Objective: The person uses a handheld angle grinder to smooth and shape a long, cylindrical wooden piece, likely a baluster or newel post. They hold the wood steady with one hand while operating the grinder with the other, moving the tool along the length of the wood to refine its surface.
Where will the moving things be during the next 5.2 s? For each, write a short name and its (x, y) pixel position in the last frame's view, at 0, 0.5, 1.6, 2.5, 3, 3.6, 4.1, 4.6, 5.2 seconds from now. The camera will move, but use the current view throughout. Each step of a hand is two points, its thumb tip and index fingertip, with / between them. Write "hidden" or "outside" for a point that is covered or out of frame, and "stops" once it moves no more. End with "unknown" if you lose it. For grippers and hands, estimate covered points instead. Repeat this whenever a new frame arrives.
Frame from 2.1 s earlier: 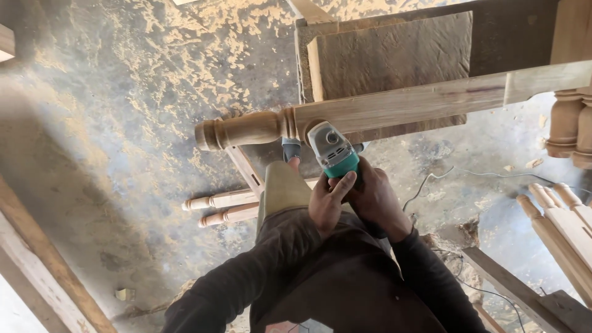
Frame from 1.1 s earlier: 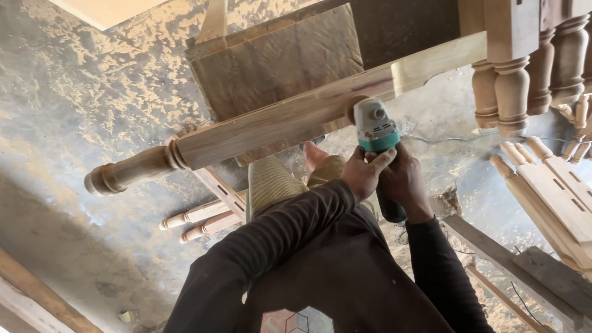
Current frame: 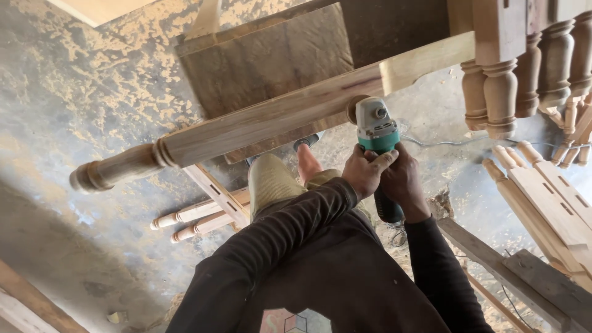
teal angle grinder: (379, 143) (315, 165) (290, 162) (382, 126) (374, 118) (364, 127) (298, 146) (235, 161) (248, 151)
left hand: (394, 153)/(372, 152) (327, 175)/(319, 167) (305, 169)/(302, 160) (396, 138)/(381, 132) (390, 129)/(370, 127) (377, 141)/(358, 137) (312, 159)/(302, 157) (250, 166)/(248, 162) (264, 159)/(260, 156)
right hand: (369, 154)/(379, 144) (304, 179)/(317, 164) (279, 178)/(294, 161) (373, 138)/(381, 131) (364, 131)/(376, 127) (352, 139)/(362, 137) (290, 163)/(305, 150) (228, 181)/(240, 160) (238, 172)/(253, 151)

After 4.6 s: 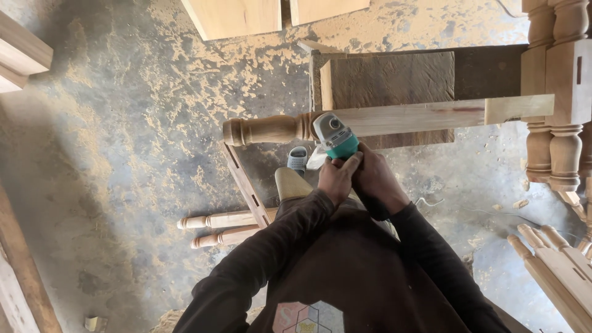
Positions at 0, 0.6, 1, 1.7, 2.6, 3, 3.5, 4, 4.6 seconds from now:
teal angle grinder: (343, 148) (359, 142) (345, 136) (410, 136) (482, 122) (482, 119) (458, 124) (414, 132) (349, 136)
left hand: (358, 155)/(343, 156) (374, 151)/(356, 154) (360, 145)/(344, 147) (425, 145)/(399, 146) (501, 131)/(464, 134) (501, 129)/(459, 130) (478, 133)/(444, 135) (430, 142)/(398, 142) (364, 142)/(350, 143)
right hand: (342, 160)/(350, 148) (354, 154)/(363, 143) (340, 149)/(351, 140) (407, 145)/(415, 137) (475, 127)/(480, 135) (478, 124)/(481, 133) (449, 132)/(458, 135) (407, 139)/(416, 139) (345, 145)/(355, 134)

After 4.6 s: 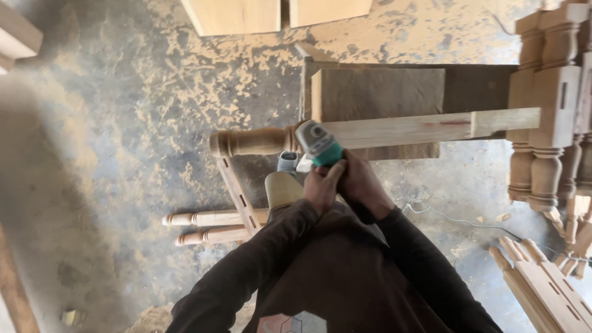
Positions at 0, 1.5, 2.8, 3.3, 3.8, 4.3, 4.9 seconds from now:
teal angle grinder: (327, 155) (435, 129) (425, 135) (420, 147) (505, 174) (520, 189) (458, 171)
long wooden post with turned end: (379, 131) (375, 112) (380, 108) (388, 122) (387, 121) (400, 125) (406, 126)
left hand: (342, 162)/(331, 161) (307, 143)/(305, 113) (295, 144)/(282, 110) (293, 151)/(269, 115) (369, 138)/(380, 105) (373, 142)/(390, 119) (465, 183)/(444, 177)
right hand: (322, 166)/(334, 154) (428, 134)/(429, 135) (418, 138)/(421, 139) (410, 156)/(413, 150) (507, 174)/(488, 180) (522, 190)/(501, 192) (455, 175)/(457, 177)

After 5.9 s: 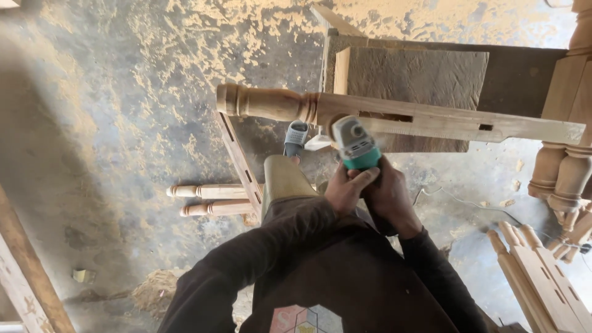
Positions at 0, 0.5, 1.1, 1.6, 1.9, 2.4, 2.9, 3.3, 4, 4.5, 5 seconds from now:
teal angle grinder: (362, 160) (370, 161) (433, 173) (463, 163) (454, 149) (425, 154) (464, 153) (432, 146) (382, 136) (386, 139) (380, 144)
left hand: (373, 167)/(369, 159) (380, 172)/(376, 165) (442, 187)/(425, 179) (466, 177)/(448, 172) (451, 163)/(438, 165) (432, 167)/(426, 166) (477, 166)/(456, 161) (443, 160)/(431, 155) (394, 148)/(387, 145) (399, 152)/(393, 149) (394, 156)/(387, 149)
right hand: (354, 175)/(364, 158) (358, 172)/(374, 160) (424, 179)/(435, 175) (469, 167)/(469, 166) (459, 152)/(458, 151) (421, 166)/(429, 155) (457, 158)/(461, 162) (422, 152)/(432, 152) (373, 148)/(385, 139) (380, 151)/(391, 141) (372, 155)/(387, 145)

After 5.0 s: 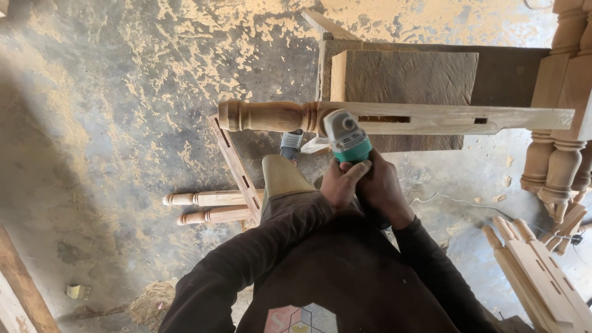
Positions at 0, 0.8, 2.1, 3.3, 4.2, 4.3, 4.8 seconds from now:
teal angle grinder: (353, 152) (393, 160) (437, 161) (365, 145) (503, 143) (513, 141) (462, 142)
left hand: (367, 163)/(361, 156) (403, 173)/(395, 165) (449, 173)/(434, 167) (374, 155)/(370, 147) (511, 153)/(486, 150) (509, 154)/(479, 149) (351, 140)/(351, 107)
right hand: (346, 163)/(360, 152) (381, 170)/(394, 167) (432, 171)/(437, 165) (363, 164)/(373, 141) (502, 152)/(505, 150) (505, 145)/(506, 149) (462, 151)/(458, 142)

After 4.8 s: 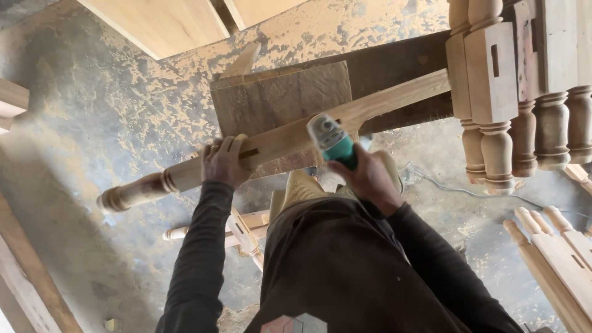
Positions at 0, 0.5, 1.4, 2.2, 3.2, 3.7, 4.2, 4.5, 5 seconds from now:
teal angle grinder: (340, 152) (384, 127) (363, 142) (457, 111) (418, 136) (458, 125) (391, 155) (360, 163) (387, 157)
long wooden post with turned end: (282, 141) (274, 147) (273, 147) (273, 153) (274, 148) (273, 151) (274, 145) stops
left hand: (254, 165)/(243, 137) (245, 174)/(233, 144) (243, 170)/(234, 143) (247, 178)/(237, 149) (250, 173)/(241, 143) (250, 174)/(240, 145) (253, 170)/(242, 141) stops
right hand: (334, 163)/(344, 152) (372, 136)/(381, 132) (351, 153)/(362, 140) (445, 114)/(450, 121) (406, 144)/(416, 141) (448, 129)/(449, 134) (379, 163)/(390, 155) (350, 174)/(361, 157) (375, 164)/(388, 158)

